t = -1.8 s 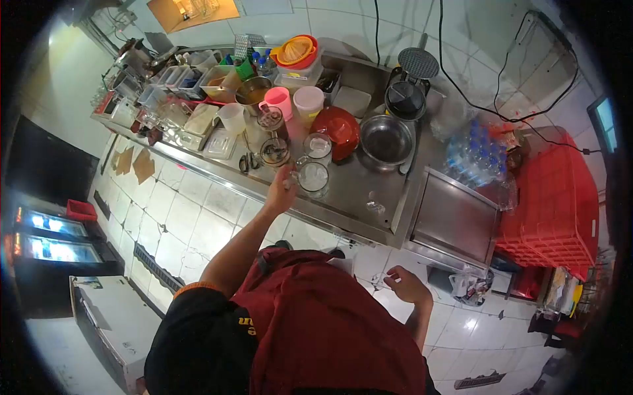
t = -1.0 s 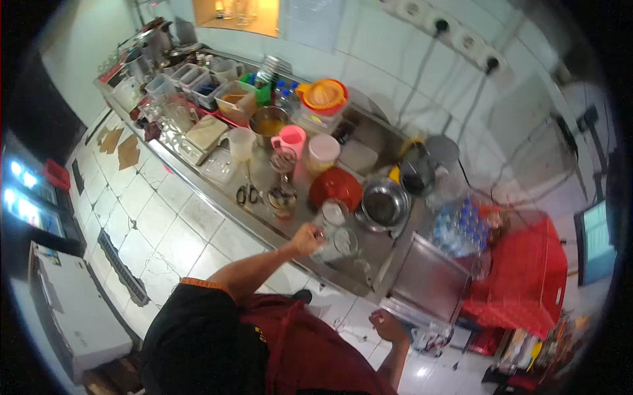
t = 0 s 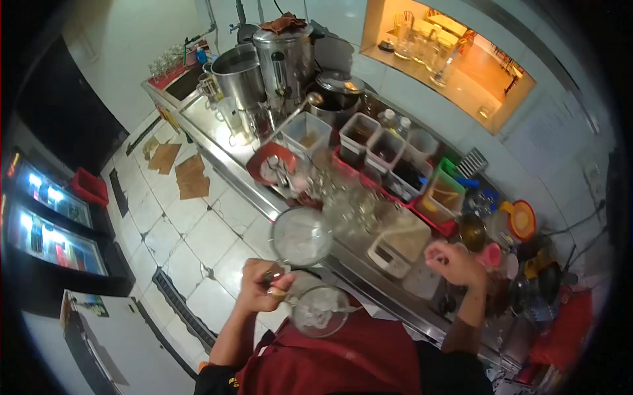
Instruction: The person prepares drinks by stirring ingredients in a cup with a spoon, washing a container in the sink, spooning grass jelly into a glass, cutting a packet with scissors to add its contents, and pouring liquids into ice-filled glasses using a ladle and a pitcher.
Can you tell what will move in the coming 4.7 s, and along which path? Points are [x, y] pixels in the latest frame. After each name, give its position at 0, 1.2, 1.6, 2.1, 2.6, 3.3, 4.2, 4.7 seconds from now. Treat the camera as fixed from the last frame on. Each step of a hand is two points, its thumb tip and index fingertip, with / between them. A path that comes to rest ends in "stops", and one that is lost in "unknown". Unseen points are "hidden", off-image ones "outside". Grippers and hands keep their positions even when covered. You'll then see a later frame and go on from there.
glass mug with ice: [301, 237] [210, 80] [249, 78] [278, 71] [290, 78] [298, 75] [270, 75] [268, 74]
glass mug with ice: [319, 310] [195, 108] [230, 105] [264, 94] [278, 99] [286, 95] [259, 102] [256, 99]
long-handled steel ladle: [292, 118] [319, 96] [329, 102] [358, 96] [364, 64] [301, 48] [338, 99] [337, 104]
left hand: [291, 275]/[272, 284] [199, 93]/[189, 99] [233, 92]/[220, 94] [263, 84]/[249, 85] [277, 89]/[265, 91] [283, 85]/[274, 85] [256, 89]/[245, 92] [255, 88]/[244, 90]
right hand: [430, 264]/[429, 256] [305, 93]/[312, 92] [327, 100]/[330, 102] [345, 90]/[344, 95] [353, 55]/[351, 60] [296, 43]/[299, 42] [334, 92]/[336, 92] [332, 97]/[332, 98]

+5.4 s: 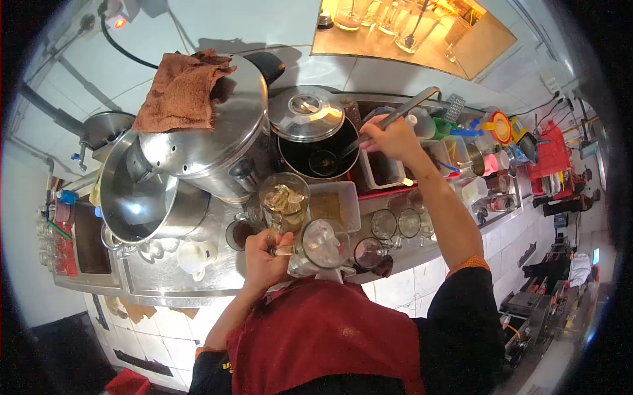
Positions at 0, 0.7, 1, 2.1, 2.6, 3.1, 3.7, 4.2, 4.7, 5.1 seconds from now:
glass mug with ice: [283, 199] [299, 163] [297, 158] [200, 243] [139, 254] [244, 275] [531, 269] [541, 226] [524, 196] [529, 198]
glass mug with ice: [320, 246] [349, 198] [355, 204] [290, 294] [177, 304] [278, 337] [531, 297] [542, 242] [536, 202] [536, 202]
long-handled steel ladle: [376, 128] [441, 114] [458, 165] [366, 226] [288, 226] [296, 209] stops
left hand: [292, 236]/[280, 251] [311, 188]/[305, 207] [313, 185]/[314, 194] [224, 310]/[235, 307] [145, 316]/[124, 295] [264, 347]/[246, 358] [512, 284]/[511, 285] [523, 247]/[525, 246] [516, 214]/[517, 212] [520, 216]/[517, 208]
right hand: [366, 127]/[364, 133] [455, 103]/[443, 112] [470, 159]/[462, 154] [375, 245]/[373, 238] [279, 250]/[281, 246] [311, 282]/[308, 272] [505, 305]/[511, 289] [522, 251]/[528, 245] [525, 214]/[523, 199] [517, 212]/[518, 197]

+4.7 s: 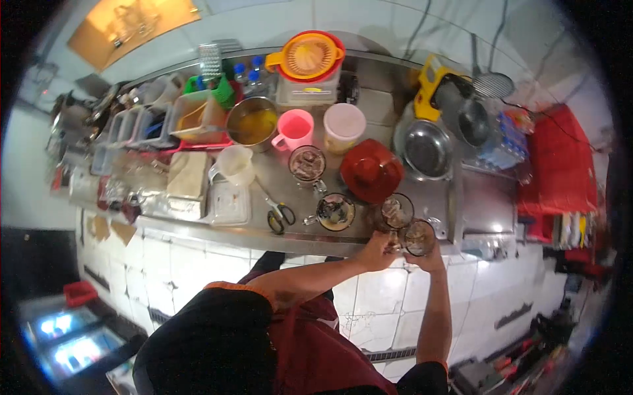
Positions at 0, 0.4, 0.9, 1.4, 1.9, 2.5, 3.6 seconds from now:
glass mug with ice: [396, 211] [390, 216] [359, 229] hidden hidden hidden hidden
glass mug with ice: [417, 238] [419, 237] [375, 254] hidden hidden hidden hidden
translucent plastic pitcher: [158, 91] [158, 91] [158, 91] [158, 91] [140, 83] [45, 173] [55, 145]
left hand: [395, 251]/[399, 247] [393, 258]/[389, 237] [185, 321]/[193, 323] [152, 277]/[157, 278] [131, 278]/[141, 283] [83, 232]/[89, 231] [96, 258]/[102, 260]
right hand: [404, 257]/[415, 223] [410, 249]/[419, 217] [282, 273]/[283, 272] [164, 82]/[157, 77] [148, 75]/[149, 69] [40, 157]/[42, 154] [55, 138]/[56, 137]

